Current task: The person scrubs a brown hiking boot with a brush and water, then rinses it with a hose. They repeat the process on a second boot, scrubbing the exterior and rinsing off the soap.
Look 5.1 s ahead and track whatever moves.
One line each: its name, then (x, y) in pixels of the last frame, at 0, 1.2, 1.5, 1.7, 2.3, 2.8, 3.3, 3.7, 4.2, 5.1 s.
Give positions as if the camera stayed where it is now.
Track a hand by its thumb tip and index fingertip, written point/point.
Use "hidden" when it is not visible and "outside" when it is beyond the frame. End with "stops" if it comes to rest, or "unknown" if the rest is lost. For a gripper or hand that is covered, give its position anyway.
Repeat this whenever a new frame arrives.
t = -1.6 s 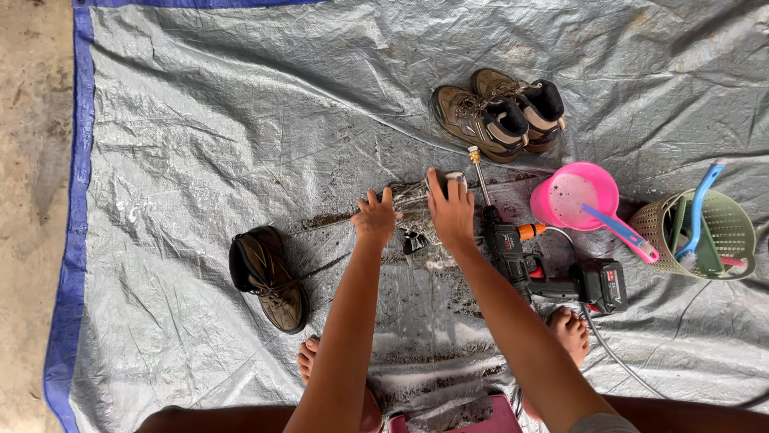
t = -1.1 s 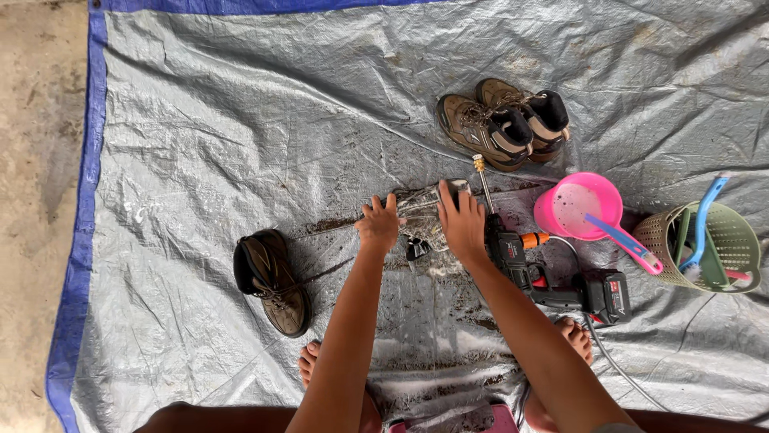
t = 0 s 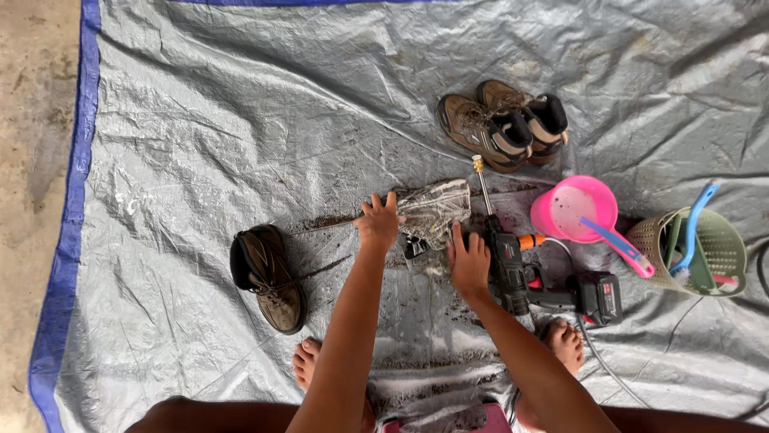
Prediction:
black hand scrub brush: (464, 241) (468, 238) (463, 194) (461, 197) (467, 184) (478, 177) (466, 197) (455, 228) (448, 219) (453, 210)
right hand: (448, 241)/(456, 222) (452, 241)/(461, 221) (447, 193)/(455, 171) (446, 198)/(455, 179) (452, 182)/(462, 162) (465, 175)/(478, 156) (452, 195)/(464, 175) (440, 229)/(447, 210) (434, 221)/(440, 202) (438, 212)/(443, 192)

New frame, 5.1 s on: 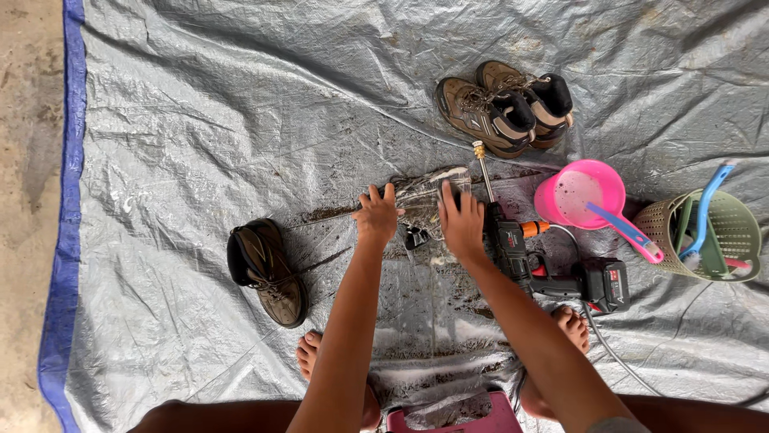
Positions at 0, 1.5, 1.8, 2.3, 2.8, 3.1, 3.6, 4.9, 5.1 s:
black hand scrub brush: (455, 200) (455, 182) (452, 224) (456, 228) (448, 190) (448, 224) (442, 232) (450, 227) (448, 196)
right hand: (439, 203)/(444, 182) (438, 180)/(446, 161) (435, 224)/(444, 206) (439, 233)/(447, 212) (434, 194)/(441, 172) (437, 229)/(438, 210) (430, 237)/(434, 218) (437, 232)/(440, 212) (432, 200)/(437, 182)

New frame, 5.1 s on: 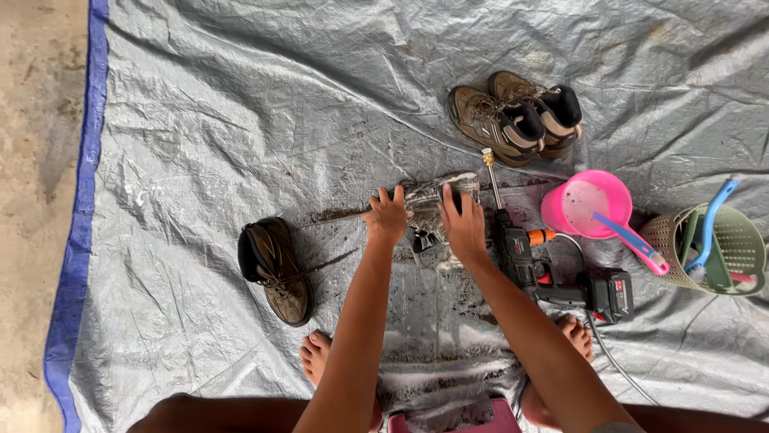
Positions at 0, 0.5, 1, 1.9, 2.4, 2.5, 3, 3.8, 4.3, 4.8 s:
black hand scrub brush: (455, 201) (462, 230) (480, 228) (476, 177) (475, 216) (471, 187) (478, 216) (470, 172) (467, 193) (451, 227)
right hand: (439, 205)/(445, 187) (447, 232)/(454, 213) (465, 228)/(478, 212) (460, 179)/(476, 158) (458, 215)/(470, 198) (456, 186)/(469, 169) (462, 217)/(471, 200) (455, 172)/(467, 152) (452, 195)/(461, 179) (439, 231)/(444, 214)

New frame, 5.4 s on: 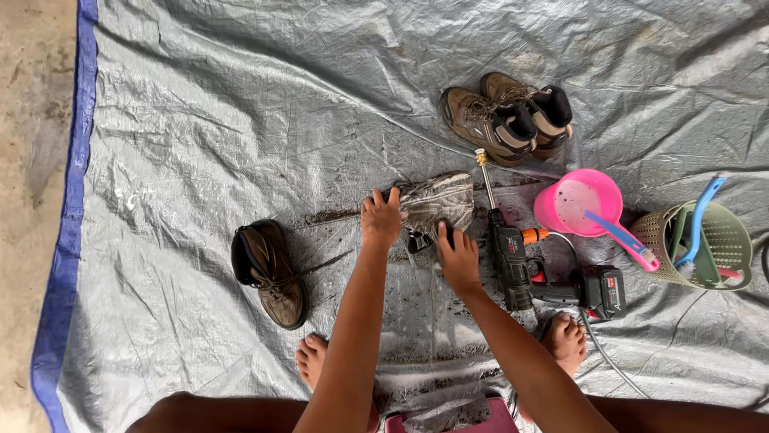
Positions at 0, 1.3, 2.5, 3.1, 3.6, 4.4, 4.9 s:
black hand scrub brush: (448, 236) (430, 217) (457, 221) (467, 222) (460, 217) (464, 186) (442, 202)
left hand: (402, 213)/(393, 186) (394, 217)/(391, 187) (396, 218)/(392, 187) (396, 217)/(392, 185) (397, 217)/(393, 186) (418, 230)/(393, 214) (440, 255)/(416, 193)
right hand: (438, 238)/(439, 222) (414, 218)/(422, 202) (441, 221)/(449, 207) (450, 220)/(462, 207) (446, 216)/(458, 204) (456, 177)/(468, 166) (434, 198)/(443, 180)

